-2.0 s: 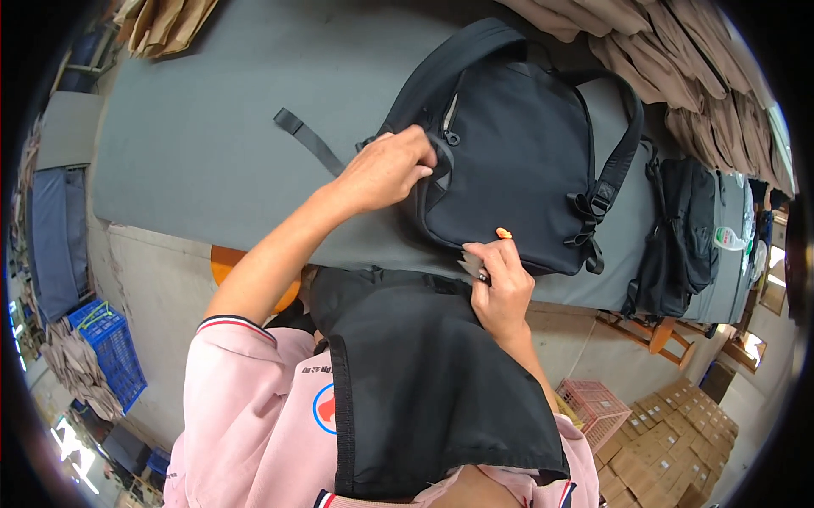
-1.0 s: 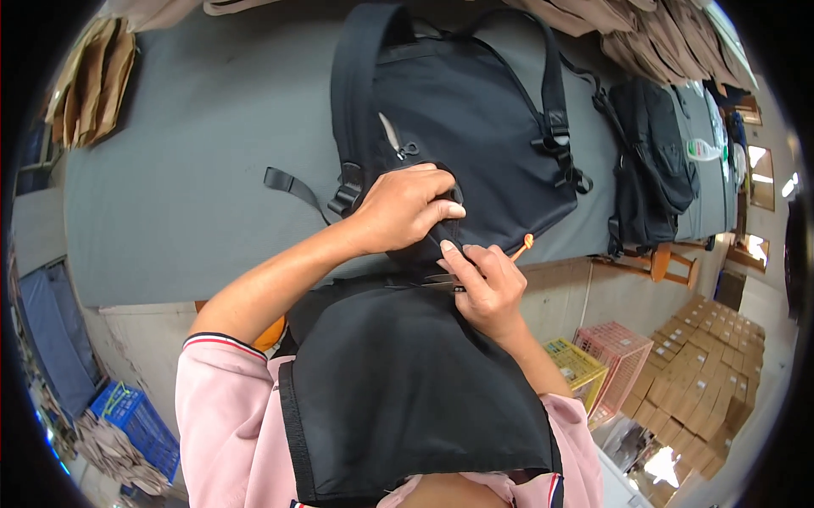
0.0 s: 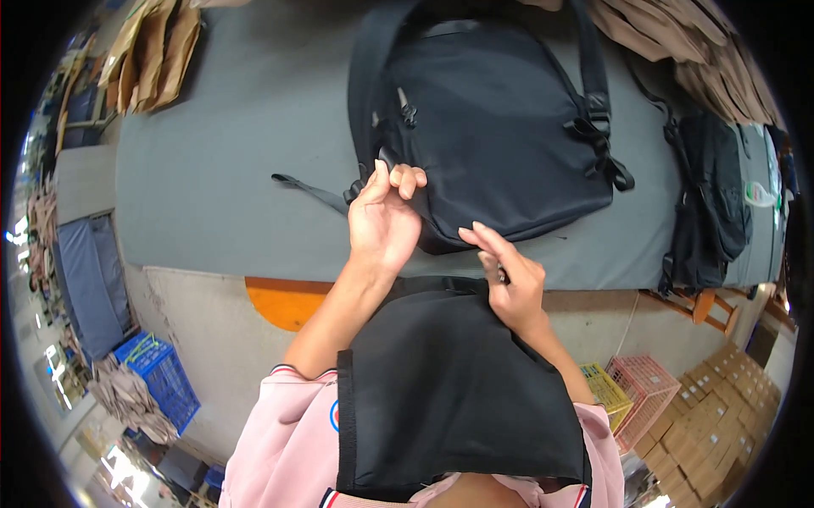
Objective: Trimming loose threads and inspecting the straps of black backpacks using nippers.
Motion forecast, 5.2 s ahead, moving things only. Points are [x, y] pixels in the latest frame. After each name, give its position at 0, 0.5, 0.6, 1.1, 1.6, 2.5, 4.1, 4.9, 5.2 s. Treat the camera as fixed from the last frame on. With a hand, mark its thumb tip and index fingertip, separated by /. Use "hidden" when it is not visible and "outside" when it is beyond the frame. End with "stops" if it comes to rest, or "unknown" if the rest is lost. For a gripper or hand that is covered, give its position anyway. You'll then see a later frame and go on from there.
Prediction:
black backpack with padded straps: [490, 133] [478, 144] [463, 140] [460, 137] [459, 139] [471, 154] [463, 153] stops
thread nippers with orange cord: [501, 274] [498, 286] [510, 269] [579, 185] [590, 233] [572, 233] [585, 205] [593, 207] [605, 210]
left hand: [374, 158]/[391, 182] [336, 175]/[344, 218] [312, 187]/[323, 225] [479, 193]/[464, 198] [565, 171]/[579, 151] [582, 174]/[570, 161] [581, 161]/[566, 151] stops
right hand: [491, 260]/[479, 223] [484, 251]/[489, 222] [492, 242]/[493, 219] [566, 179]/[581, 175] [571, 220]/[575, 211] [541, 231]/[552, 212] [587, 229]/[598, 202] [605, 231]/[613, 212] [603, 230]/[610, 219]

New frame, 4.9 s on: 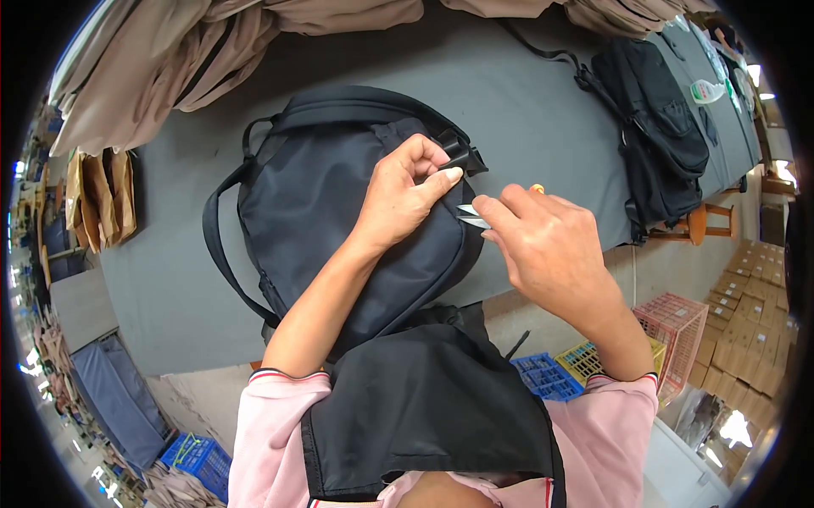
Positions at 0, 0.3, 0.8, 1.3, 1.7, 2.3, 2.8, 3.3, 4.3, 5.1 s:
thread nippers with orange cord: [477, 218] [493, 214] [476, 216] [477, 216] [475, 219] [473, 222] [495, 225] [473, 202] [480, 235] [495, 247]
right hand: [502, 234]/[499, 215] [500, 234]/[500, 222] [503, 233]/[495, 211] [497, 235]/[490, 205] [507, 237]/[495, 218] [489, 236]/[483, 215] [489, 238]/[493, 206] [454, 216]/[460, 212] [477, 243]/[478, 223] [482, 253]/[484, 235]

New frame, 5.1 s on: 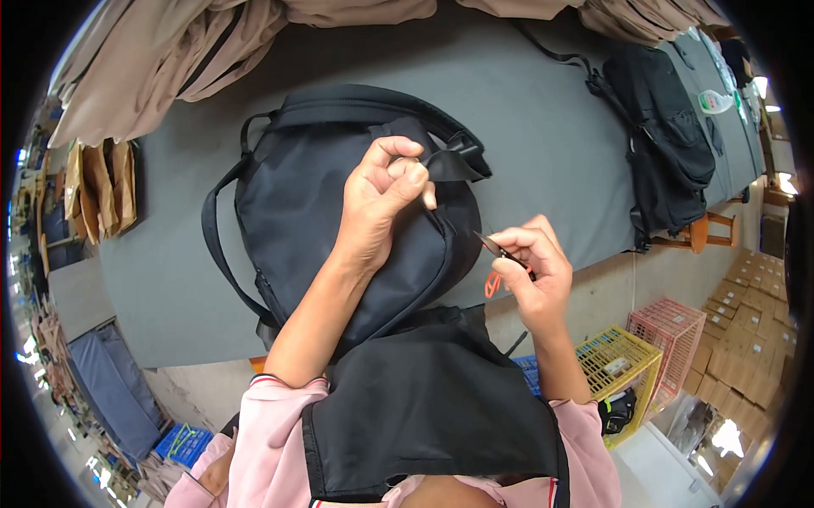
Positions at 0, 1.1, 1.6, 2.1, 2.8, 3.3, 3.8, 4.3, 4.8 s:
black backpack with padded straps: [346, 222] [346, 245] [351, 247] [354, 241] [363, 232] [380, 218] [383, 228] stops
thread nippers with orange cord: [504, 254] [523, 166] [494, 126] [475, 238] [515, 191] [527, 158] [523, 257] [530, 218] [532, 219]
left hand: [425, 171]/[415, 153] [431, 277]/[429, 210] [467, 244]/[441, 227] [412, 227]/[421, 231] [414, 200]/[390, 185] [489, 213]/[474, 178] [514, 227]/[517, 222] [504, 221]/[508, 208] [510, 221]/[513, 211]
right hand: [491, 259]/[493, 241] [506, 162]/[490, 156] [470, 135]/[451, 139] [448, 252]/[447, 233] [501, 193]/[490, 195] [508, 160]/[508, 165] [504, 238]/[499, 227] [525, 225]/[533, 205] [529, 222]/[535, 207]

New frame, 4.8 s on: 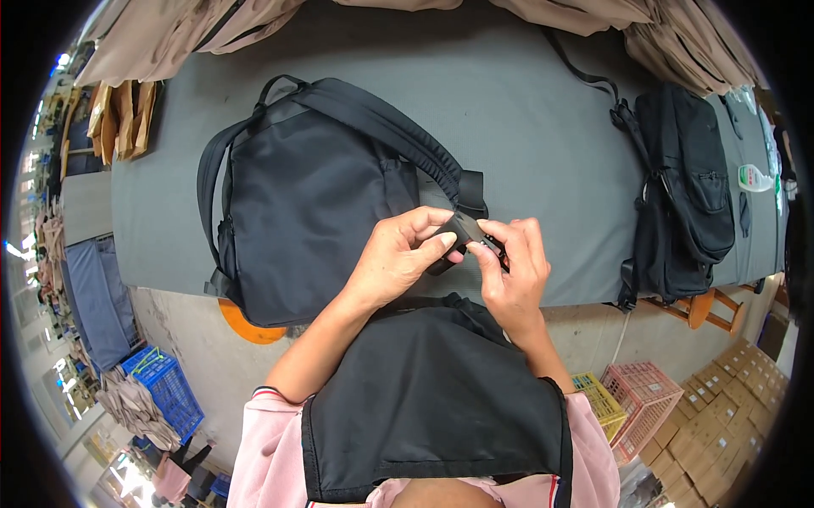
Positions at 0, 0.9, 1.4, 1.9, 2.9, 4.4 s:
thread nippers with orange cord: [481, 237] [506, 203] [503, 235] [478, 230] [484, 237] [499, 235]
left hand: [453, 232]/[464, 223] [470, 226]/[459, 213] [468, 215]/[460, 206] [457, 229]/[453, 215] [459, 226]/[451, 215] [407, 185]/[406, 183]
right hand: [479, 239]/[486, 225] [487, 201]/[497, 228] [493, 236]/[512, 215] [482, 243]/[487, 218] [485, 242]/[493, 224] [495, 243]/[503, 226]

